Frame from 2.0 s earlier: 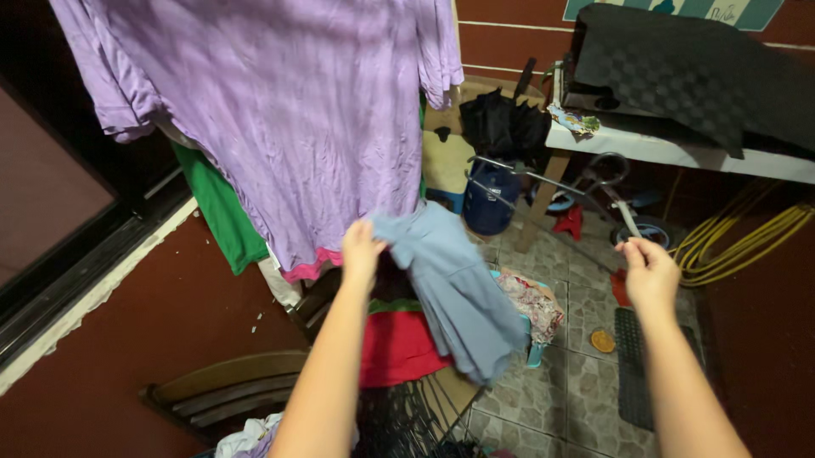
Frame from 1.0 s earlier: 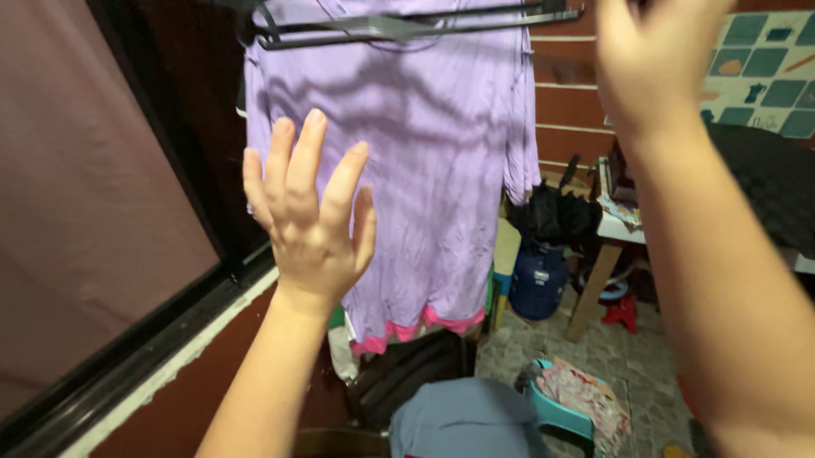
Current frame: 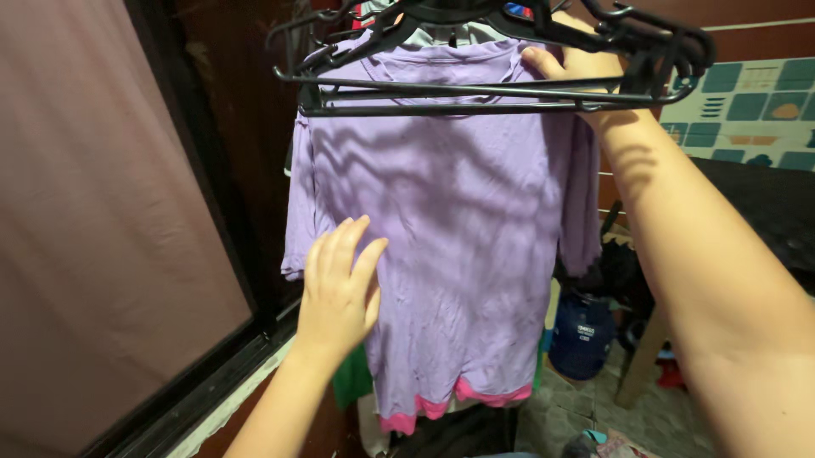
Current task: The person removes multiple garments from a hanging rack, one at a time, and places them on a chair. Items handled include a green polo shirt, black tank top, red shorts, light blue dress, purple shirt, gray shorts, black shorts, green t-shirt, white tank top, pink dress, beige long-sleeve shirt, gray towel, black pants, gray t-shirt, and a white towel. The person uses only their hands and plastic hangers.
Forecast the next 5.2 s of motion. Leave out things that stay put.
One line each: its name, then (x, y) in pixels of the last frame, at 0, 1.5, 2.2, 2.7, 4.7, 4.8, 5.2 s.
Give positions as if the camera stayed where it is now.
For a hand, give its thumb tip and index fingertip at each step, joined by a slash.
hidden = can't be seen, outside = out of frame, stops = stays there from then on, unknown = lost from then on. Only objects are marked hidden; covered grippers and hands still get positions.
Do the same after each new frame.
purple shirt with pink hem: (446, 229) outside outside (643, 444) outside stops
black plastic hanger: (439, 32) (520, 323) (661, 394) outside (506, 36) (506, 36) hidden
gray ruched garment: hidden (456, 200) (456, 200) (456, 200) (456, 200) (456, 200) (466, 174)
left hand: (370, 280)/(380, 240) (475, 315)/(465, 316) (587, 349)/(572, 350) (598, 306)/(606, 308) (396, 246)/(385, 185) (393, 252)/(384, 192) (387, 266)/(382, 217)
right hand: (541, 51)/(550, 29) (607, 310)/(602, 308) (707, 382)/(698, 362) outside unknown

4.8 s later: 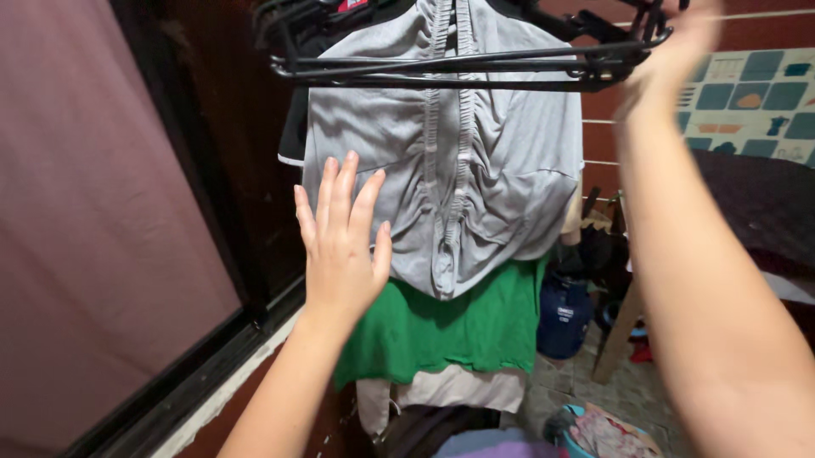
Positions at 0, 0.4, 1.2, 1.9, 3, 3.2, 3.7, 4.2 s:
gray ruched garment: (446, 159) (449, 157) (455, 300) (459, 418) (465, 442) (477, 441) (535, 409) (524, 437)
thin black hanger: hidden hidden (450, 200) (474, 320) (602, 316) (611, 321) (643, 285) (619, 346)
left hand: (385, 227)/(377, 173) (380, 241)/(375, 196) (413, 267)/(401, 234) (404, 361)/(413, 340) (473, 354)/(480, 356) (451, 359)/(459, 357) (532, 345)/(543, 340) (434, 394)/(435, 389)
right hand: (663, 14)/(657, 2) (528, 28)/(539, 13) (519, 227)/(517, 226) (539, 307)/(544, 294) (678, 378)/(664, 379) (686, 390)/(671, 385) (719, 383)/(707, 374) (716, 411)/(702, 401)

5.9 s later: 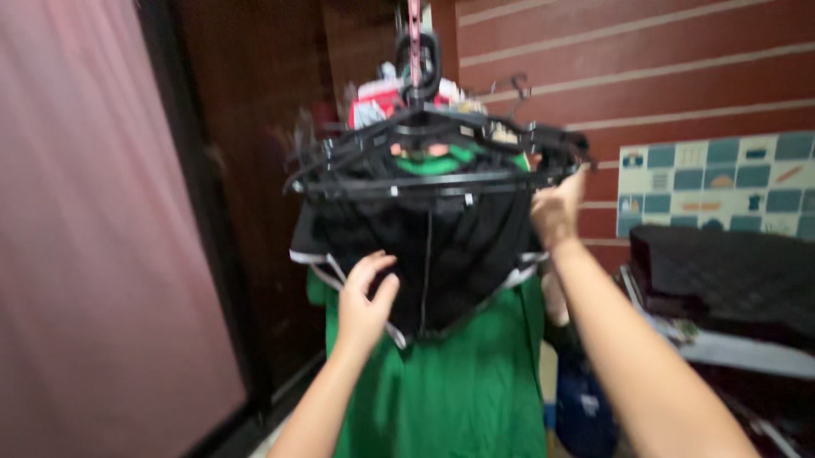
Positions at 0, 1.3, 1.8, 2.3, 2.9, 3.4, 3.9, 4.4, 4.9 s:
black shorts with white trim: (420, 261) (506, 421) outside outside outside outside stops
black plastic hanger with round emblem: (427, 172) (494, 347) (497, 449) outside outside outside (475, 328) (450, 45) (447, 94)
left hand: (394, 281)/(391, 260) (450, 369)/(435, 356) outside outside outside outside (302, 367)/(318, 356) (283, 217)/(258, 174) (366, 255)/(348, 212)
right hand: (559, 152)/(561, 151) (557, 335)/(551, 322) (617, 422)/(607, 414) outside outside outside (620, 334)/(612, 326) (595, 91)/(589, 92) (639, 95)/(632, 92)

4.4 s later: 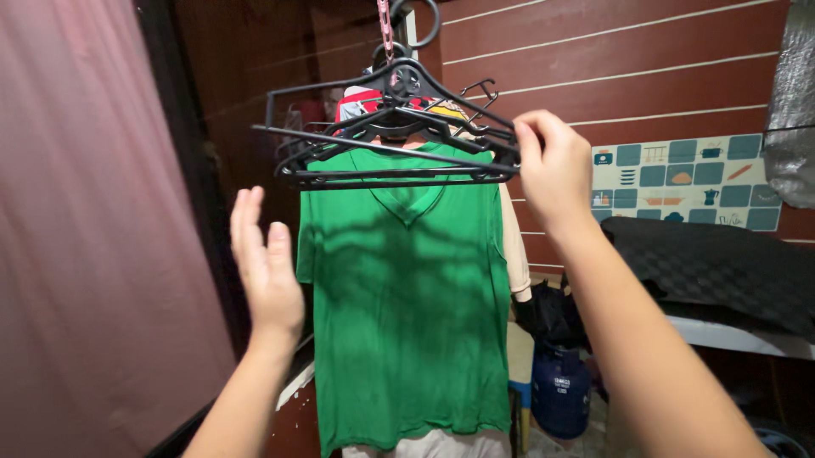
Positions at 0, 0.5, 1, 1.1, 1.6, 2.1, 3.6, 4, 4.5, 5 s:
black plastic hanger with round emblem: (401, 108) (402, 138) (402, 138) (402, 138) (402, 138) (402, 138) hidden hidden hidden hidden
green V-neck t-shirt: (407, 299) (407, 299) (426, 281) (424, 279) (411, 272) (444, 374) outside outside outside outside
black plastic hanger: hidden hidden hidden hidden (425, 150) (455, 256) (557, 418) (742, 417) (687, 436) (565, 423)
left hand: (279, 228)/(258, 193) (347, 255)/(332, 221) (376, 279)/(373, 252) (377, 282)/(373, 258) (371, 313)/(366, 292) (380, 344)/(369, 321) (490, 400)/(484, 411) (544, 377)/(547, 385) outside (418, 429)/(408, 418)
right hand: (522, 127)/(520, 126) (562, 126)/(557, 123) (482, 161)/(492, 136) (478, 156)/(489, 134) (496, 145)/(498, 138) (528, 264)/(525, 267) (620, 414)/(614, 404) outside outside (654, 438)/(650, 428)

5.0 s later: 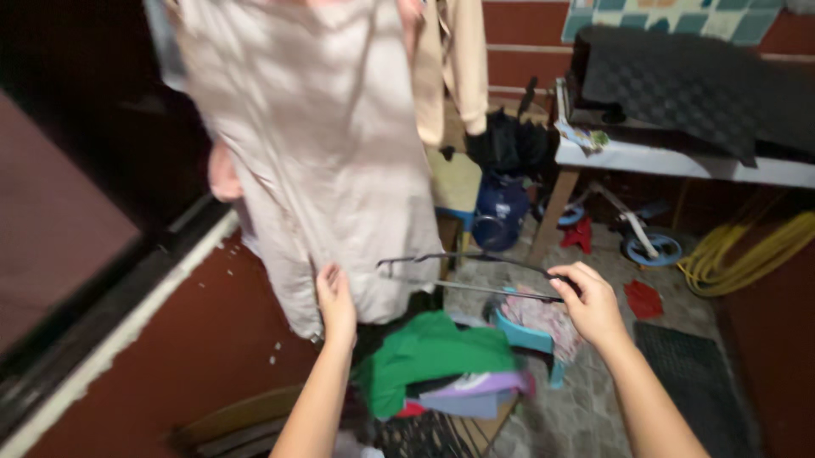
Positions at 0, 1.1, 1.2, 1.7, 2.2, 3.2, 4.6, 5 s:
black plastic hanger: (478, 274) outside outside outside outside hidden hidden hidden
white strappy tank top: (325, 159) (325, 159) (325, 159) (335, 188) (337, 158) (455, 301) (571, 398) (554, 398)
black plastic hanger: outside outside outside outside outside outside (683, 151) (597, 222)
left hand: (341, 276)/(332, 266) (237, 102)/(190, 4) (249, 108)/(215, 19) (280, 126)/(264, 62) (263, 141)/(243, 79) (425, 100)/(430, 91) (550, 222)/(557, 224) (554, 236)/(563, 237)
right hand: (555, 282)/(554, 273) outside outside outside outside (665, 32)/(681, 24) (600, 221)/(573, 223) (604, 293)/(592, 270)

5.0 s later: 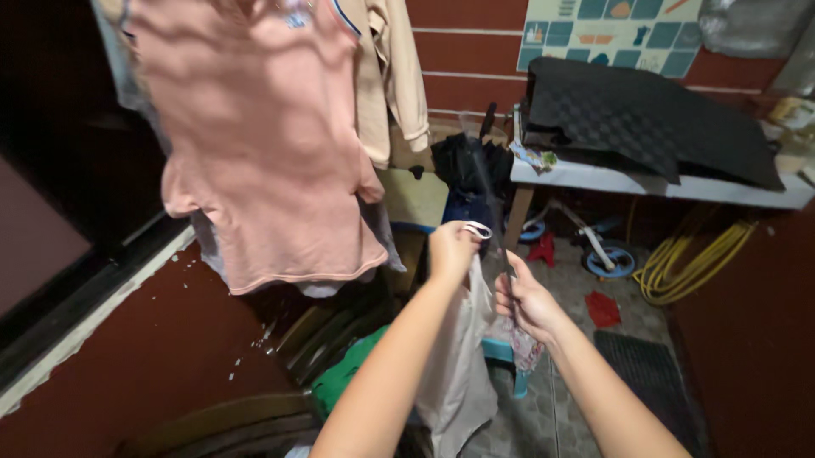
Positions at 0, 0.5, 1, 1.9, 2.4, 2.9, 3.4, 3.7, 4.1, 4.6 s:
white strappy tank top: (458, 363) (462, 298) (378, 326) (76, 367) (76, 367) (76, 367) hidden hidden hidden hidden
black plastic hanger: (494, 216) (535, 214) (479, 239) (322, 221) outside outside hidden hidden hidden hidden
pink collared sleeveless dress: (261, 140) (261, 140) (261, 140) (261, 140) (261, 140) (261, 140) (253, 144) (249, 139) (256, 136) (307, 242)
small black plastic hanger: outside outside outside outside outside outside outside outside outside (258, 124)
left hand: (468, 232)/(477, 233) (462, 187)/(469, 181) (291, 258)/(295, 253) (176, 200)/(162, 189) outside (88, 103)/(54, 58) (151, 120)/(128, 65) (162, 133)/(148, 86) (165, 159)/(149, 111) (190, 181)/(158, 133)
right hand: (507, 277)/(500, 260) (529, 270)/(518, 258) (492, 291)/(482, 283) (437, 237)/(433, 227) outside outside outside outside outside (333, 145)/(330, 135)

